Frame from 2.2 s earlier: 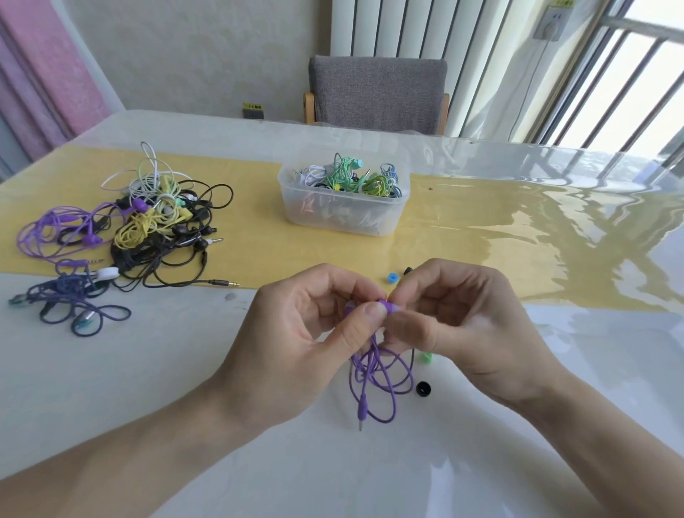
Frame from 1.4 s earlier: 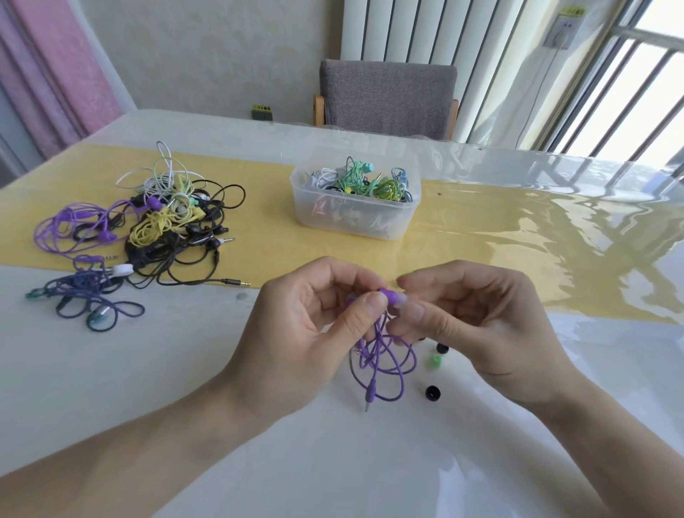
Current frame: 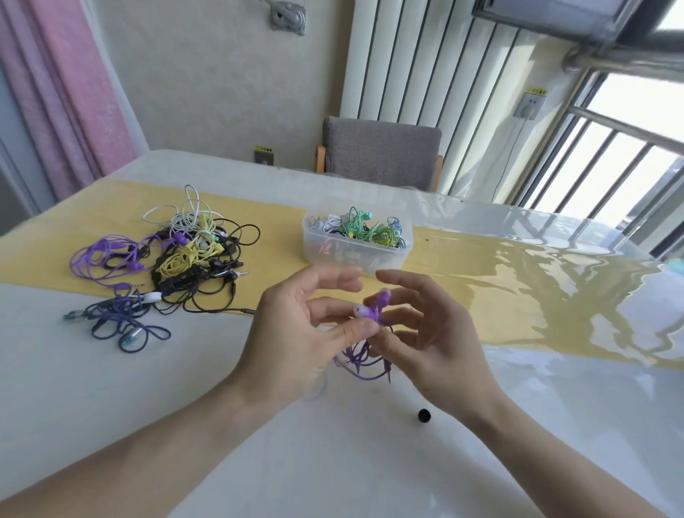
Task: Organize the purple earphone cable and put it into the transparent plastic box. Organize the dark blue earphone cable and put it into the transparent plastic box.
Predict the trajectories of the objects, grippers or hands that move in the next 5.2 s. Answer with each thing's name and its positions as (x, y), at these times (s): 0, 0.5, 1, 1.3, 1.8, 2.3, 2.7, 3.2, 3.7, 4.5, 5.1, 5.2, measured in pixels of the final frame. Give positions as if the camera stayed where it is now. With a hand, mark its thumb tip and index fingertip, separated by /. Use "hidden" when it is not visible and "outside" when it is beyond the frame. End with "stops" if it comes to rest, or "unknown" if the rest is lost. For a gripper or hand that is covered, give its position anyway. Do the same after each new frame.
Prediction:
purple earphones: (367, 342) (346, 273) (319, 204) (321, 221) (322, 220) (327, 217) stops
dark blue earphones: (120, 315) (120, 315) (120, 315) (120, 315) (120, 315) (104, 315) (217, 270) (336, 291) (325, 365) (331, 367) (343, 358) (348, 354)
left hand: (375, 326)/(361, 280) (337, 228)/(364, 238) (219, 212)/(242, 216) (185, 215)/(199, 217) (181, 318)/(217, 239) (105, 327)/(113, 307) (216, 263)/(228, 264) (343, 292)/(345, 276) (358, 334)/(362, 343) (353, 328)/(356, 332) (351, 317)/(376, 326) (352, 314)/(379, 321)
right hand: (365, 327)/(375, 282) (341, 251)/(336, 223) (328, 177)/(329, 172) (328, 202)/(332, 202) (333, 211)/(333, 204) (243, 238)/(226, 238) (266, 257)/(254, 252) (364, 313)/(373, 301) (353, 344)/(360, 333) (363, 343)/(363, 336) (438, 314)/(432, 315) (432, 317)/(429, 322)

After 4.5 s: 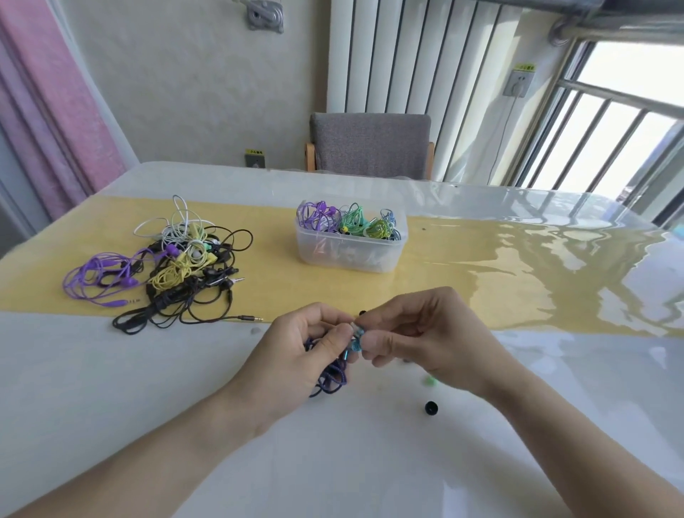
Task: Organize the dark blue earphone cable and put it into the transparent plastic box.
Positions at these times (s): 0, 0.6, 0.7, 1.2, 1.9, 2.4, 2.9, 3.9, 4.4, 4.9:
dark blue earphones: (331, 368) (350, 359) (356, 355) (357, 352) (352, 363) (353, 357) (362, 361) (354, 386) (361, 367) (347, 383)
blue ear tip: (430, 315) (430, 315) (428, 311) (413, 282) (372, 318) (374, 321) (381, 326) (382, 347) (370, 325) (362, 335)
left hand: (351, 327)/(355, 331) (349, 316)/(376, 323) (351, 313)/(378, 318) (346, 309)/(370, 307) (347, 316)/(366, 315) (349, 316)/(368, 319) (351, 320)/(368, 322) (350, 352)/(365, 345) (346, 319)/(362, 321) (338, 341)/(355, 338)
right hand: (362, 342)/(362, 334) (439, 305)/(432, 306) (432, 309)/(431, 313) (417, 284)/(417, 276) (374, 338)/(378, 323) (383, 326)/(372, 322) (390, 334)/(378, 325) (390, 339)/(391, 345) (378, 330)/(372, 327) (366, 341)/(366, 336)

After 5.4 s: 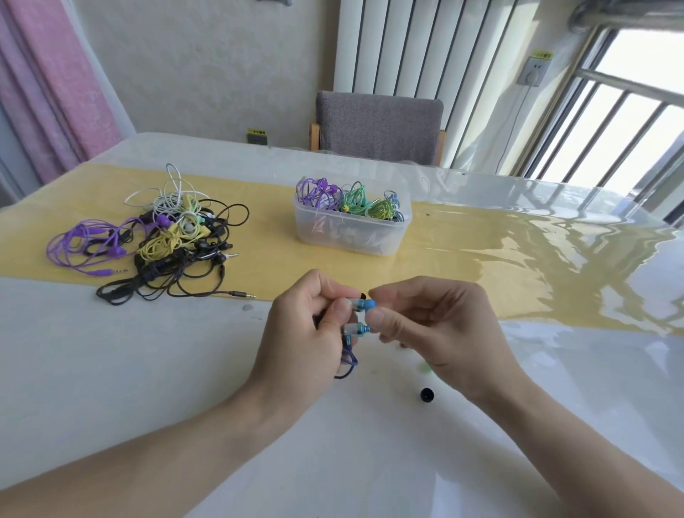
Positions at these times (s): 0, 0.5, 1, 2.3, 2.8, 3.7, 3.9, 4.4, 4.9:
dark blue earphones: (348, 351) (347, 353) (342, 357) (344, 359) (343, 365) (348, 344) stops
blue ear tip: (370, 304) (373, 310) (370, 311) (368, 315) (369, 319) (373, 301) (375, 305) (377, 308) (376, 301)
left hand: (339, 301)/(353, 305) (343, 301)/(358, 304) (345, 303)/(359, 309) (344, 305)/(357, 311) (344, 315)/(356, 317) (368, 302)/(372, 284) (366, 305)/(377, 289) (364, 306)/(383, 298) (362, 301)/(377, 294)
right hand: (373, 317)/(371, 305) (375, 326)/(371, 314) (380, 319)/(365, 317) (378, 325)/(361, 314) (376, 329)/(363, 322) (382, 308)/(372, 303) (381, 311)/(371, 302) (386, 309)/(375, 312) (384, 302)/(372, 308)

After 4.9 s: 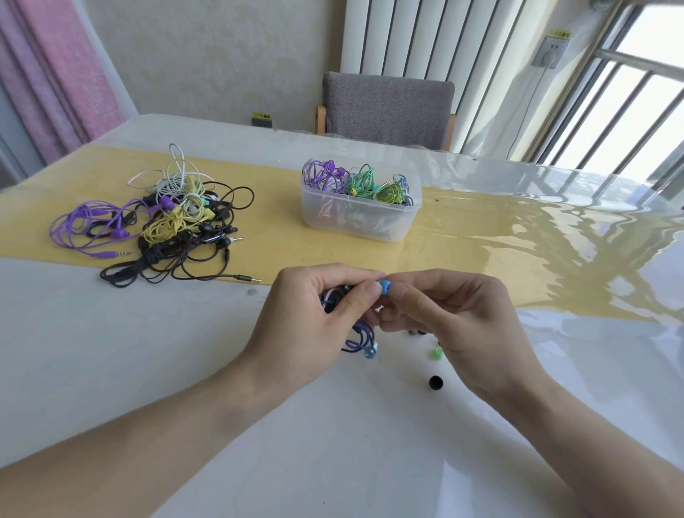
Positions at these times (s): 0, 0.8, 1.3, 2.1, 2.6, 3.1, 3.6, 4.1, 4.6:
dark blue earphones: (356, 329) (350, 332) (351, 335) (353, 339) (349, 341) (353, 344) (353, 344) (348, 340) (347, 335)
blue ear tip: (385, 286) (387, 294) (387, 296) (380, 299) (377, 298) (380, 302) (378, 306) (380, 298) (382, 291)
left hand: (371, 286)/(386, 279) (372, 296)/(377, 289) (385, 303)/(380, 291) (369, 300)/(379, 296) (368, 299)/(381, 297) (370, 302)/(381, 303) (375, 301)/(380, 310) (378, 294)/(376, 294) (372, 283)/(378, 290)
right hand: (394, 287)/(381, 293) (391, 293)/(388, 305) (395, 296)/(387, 309) (391, 300)/(383, 301) (389, 297)/(385, 307) (388, 291)/(388, 305) (381, 293)/(387, 297) (383, 289)/(380, 290) (389, 303)/(385, 291)

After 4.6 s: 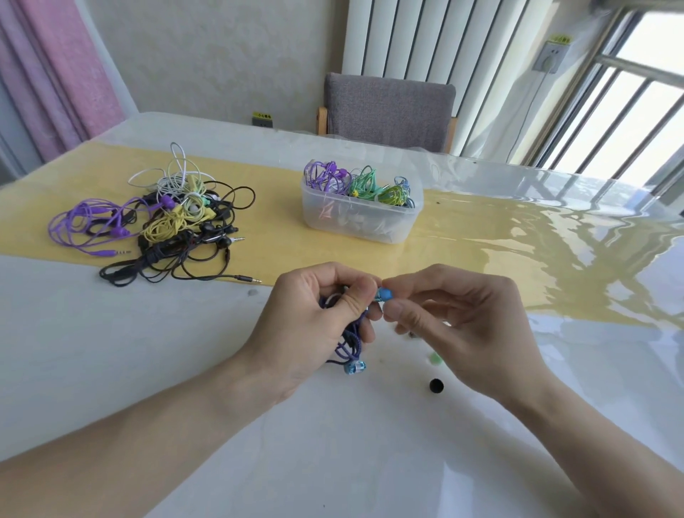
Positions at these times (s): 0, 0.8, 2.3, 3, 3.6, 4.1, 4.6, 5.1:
blue ear tip: (384, 294) (372, 281) hidden hidden hidden hidden hidden hidden
blue ear tip: (406, 281) (406, 281) (406, 281) (396, 284) (387, 288) (391, 289) (382, 299) (381, 306)
left hand: (374, 285)/(380, 293) (364, 278)/(390, 281) (394, 317)/(399, 311) (382, 299)/(379, 301) (376, 291)/(378, 283) (384, 293)/(379, 282) (372, 299)/(378, 290) (378, 307)/(380, 303)
right hand: (391, 305)/(387, 293) (407, 286)/(404, 275) (393, 312)/(398, 314) (404, 274)/(402, 275) (397, 296)/(390, 292) (397, 290)/(389, 292) (391, 304)/(384, 307) (389, 309)/(375, 317)

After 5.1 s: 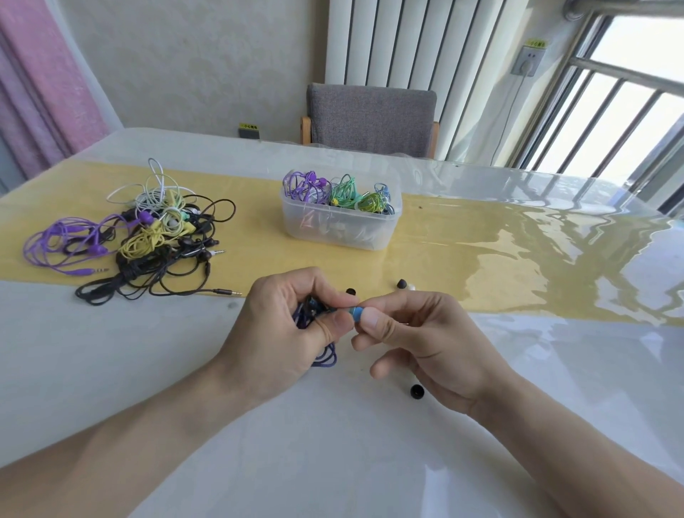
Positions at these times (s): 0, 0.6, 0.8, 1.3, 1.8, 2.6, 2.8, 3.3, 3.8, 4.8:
dark blue earphones: (317, 336) (319, 325) (329, 346) (329, 360) (332, 344) (333, 344) (330, 338) (313, 316) (309, 319) (324, 353)
blue ear tip: (357, 314) (365, 318) (366, 315) (362, 316) (367, 295) (368, 299) (367, 295) (367, 293) (365, 299) (364, 305)
left hand: (354, 315)/(355, 311) (358, 318)/(363, 314) (362, 319)/(367, 317) (367, 327)/(365, 322) (364, 301)/(370, 286) (358, 298)/(369, 292) (360, 295)/(368, 286) (360, 293)/(365, 279) (355, 292)/(361, 283) (356, 306)/(366, 304)
right hand: (363, 317)/(351, 325) (376, 326)/(353, 329) (376, 320)/(371, 322) (373, 305)/(367, 310) (375, 302)/(377, 295) (377, 296)/(381, 305) (377, 295)/(379, 313) (377, 303)/(369, 320) (377, 308)/(365, 322) (375, 310)/(375, 311)

